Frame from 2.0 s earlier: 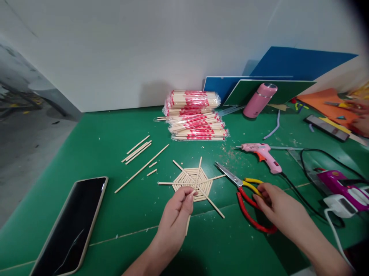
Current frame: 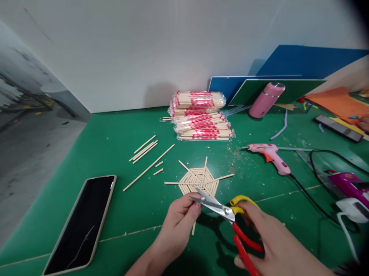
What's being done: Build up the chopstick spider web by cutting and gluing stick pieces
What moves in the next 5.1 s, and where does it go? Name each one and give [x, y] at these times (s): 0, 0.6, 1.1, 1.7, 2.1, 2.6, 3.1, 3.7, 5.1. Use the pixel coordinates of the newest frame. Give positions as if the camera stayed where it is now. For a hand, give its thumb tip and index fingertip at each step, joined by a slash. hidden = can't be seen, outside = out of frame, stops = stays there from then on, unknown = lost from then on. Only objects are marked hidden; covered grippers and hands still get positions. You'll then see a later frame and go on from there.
red and yellow handled scissors: [234, 220] [238, 227] [238, 228] [238, 230] [237, 229] [240, 235] [237, 224] stops
short chopstick piece: [201, 199] [204, 204] [205, 206] [208, 211] [208, 210] [210, 224] [206, 207] stops
left hand: [203, 203]/[206, 206] [206, 206]/[213, 212] [207, 209]/[214, 217] [210, 212]/[214, 227] [209, 213]/[213, 223] [217, 231]/[214, 239] [208, 211]/[209, 213] [209, 212]/[213, 216] [209, 213]/[214, 220]
right hand: [240, 256]/[235, 217] [241, 249]/[236, 229] [234, 253]/[235, 228] [238, 251]/[234, 232] [238, 249]/[237, 232] [241, 251]/[241, 234] [238, 238]/[238, 226] [232, 243]/[236, 229] [231, 245]/[238, 226]

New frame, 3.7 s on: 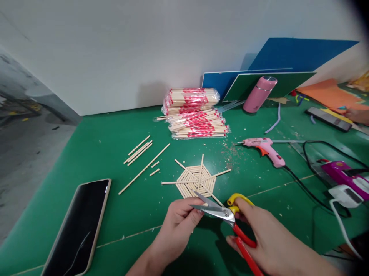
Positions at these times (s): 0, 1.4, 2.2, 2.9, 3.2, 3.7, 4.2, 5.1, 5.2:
red and yellow handled scissors: [234, 220] [233, 220] [232, 220] [232, 222] [233, 224] [249, 196] [264, 176] [265, 179] [265, 179]
short chopstick piece: [204, 205] [205, 207] [204, 206] [203, 208] [210, 218] [206, 205] [206, 201] [202, 204] [202, 203]
left hand: [206, 209]/[210, 212] [206, 210]/[211, 217] [205, 212]/[207, 214] [206, 210]/[208, 217] [210, 214]/[215, 222] [206, 206]/[210, 212] [204, 203]/[209, 203] [200, 205]/[202, 207] [200, 205]/[202, 205]
right hand: [231, 238]/[234, 224] [230, 240]/[236, 221] [233, 238]/[233, 224] [235, 241]/[235, 224] [235, 235]/[234, 229] [240, 199]/[245, 193] [256, 191]/[256, 177] [211, 202]/[211, 206] [212, 202]/[211, 204]

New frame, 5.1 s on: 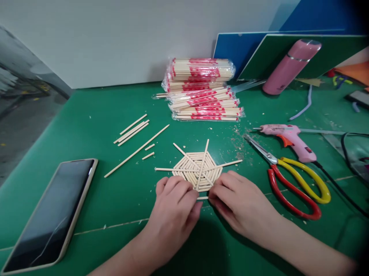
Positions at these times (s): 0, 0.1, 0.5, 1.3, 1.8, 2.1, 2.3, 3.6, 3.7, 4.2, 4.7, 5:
short chopstick piece: [202, 199] [202, 198] [201, 193] [209, 191] stops
left hand: [199, 199]/[201, 202] [199, 200]/[202, 200] [196, 198]/[199, 202] [201, 197]/[203, 198] [202, 201]/[205, 201] [201, 198]/[204, 200] [201, 200]/[203, 203] [199, 194]/[204, 193] [199, 194]/[204, 192] [199, 195]/[204, 198] stops
right hand: [214, 197]/[213, 202] [214, 197]/[213, 200] [216, 193]/[213, 195] [226, 193]/[225, 199] [224, 194]/[226, 201] stops

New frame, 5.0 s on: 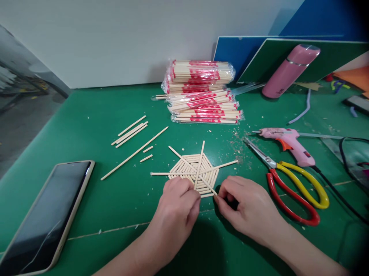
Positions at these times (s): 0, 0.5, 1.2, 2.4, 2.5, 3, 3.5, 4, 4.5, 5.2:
left hand: [199, 197]/[202, 205] [196, 199]/[200, 203] [197, 201]/[203, 199] [198, 199]/[199, 206] [198, 199]/[200, 205] [199, 198]/[196, 210] [196, 200]/[198, 202] [199, 201]/[202, 205] [202, 198]/[205, 201] [207, 200]/[207, 209]
right hand: [220, 197]/[225, 203] [221, 197]/[226, 205] [222, 197]/[225, 205] [222, 197]/[225, 206] [222, 198]/[225, 205] [221, 196]/[226, 203] [221, 197]/[226, 203] [220, 196]/[225, 201] [221, 197]/[223, 202] [295, 185]/[295, 175]

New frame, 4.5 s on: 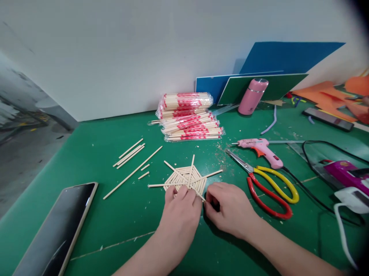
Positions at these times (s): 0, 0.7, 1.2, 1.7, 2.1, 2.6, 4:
red and yellow handled scissors: [262, 182] [259, 180] [263, 178] [217, 203] [220, 211] [218, 217] [217, 224]
short chopstick piece: hidden hidden [185, 206] [190, 204] [189, 213] [205, 233] [177, 203]
left hand: [193, 205]/[197, 209] [195, 204]/[196, 213] [189, 192]/[186, 202] [189, 191]/[187, 203] [186, 207]/[184, 213] [199, 240]/[204, 249] [174, 206]/[182, 212]
right hand: [209, 202]/[211, 207] [271, 185]/[271, 177] [275, 181]/[273, 177] [199, 215]/[205, 195] [211, 197]/[208, 196] [203, 242]/[207, 212] [216, 254]/[213, 219]

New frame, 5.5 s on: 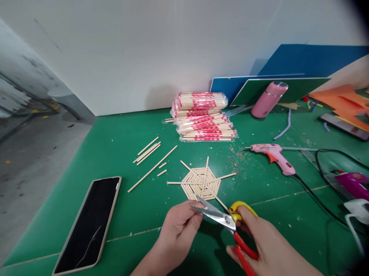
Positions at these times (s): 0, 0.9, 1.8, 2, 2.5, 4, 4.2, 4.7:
red and yellow handled scissors: [236, 228] [237, 232] [238, 232] [240, 234] [251, 216] [286, 192] stops
short chopstick piece: [205, 209] [206, 217] [207, 216] [208, 219] [206, 212] [223, 229] [221, 226] [213, 215]
left hand: [202, 213]/[211, 221] [204, 224]/[210, 225] [207, 222]/[211, 228] [206, 223]/[212, 229] [206, 212]/[211, 223] [218, 234]/[220, 235] [217, 231]/[220, 232] [205, 219]/[209, 219]
right hand: [233, 249]/[232, 226] [232, 252]/[233, 228] [233, 253]/[237, 232] [236, 247]/[237, 236] [240, 222]/[246, 215] [229, 230]/[226, 235] [229, 225]/[230, 235] [278, 161]/[280, 154]

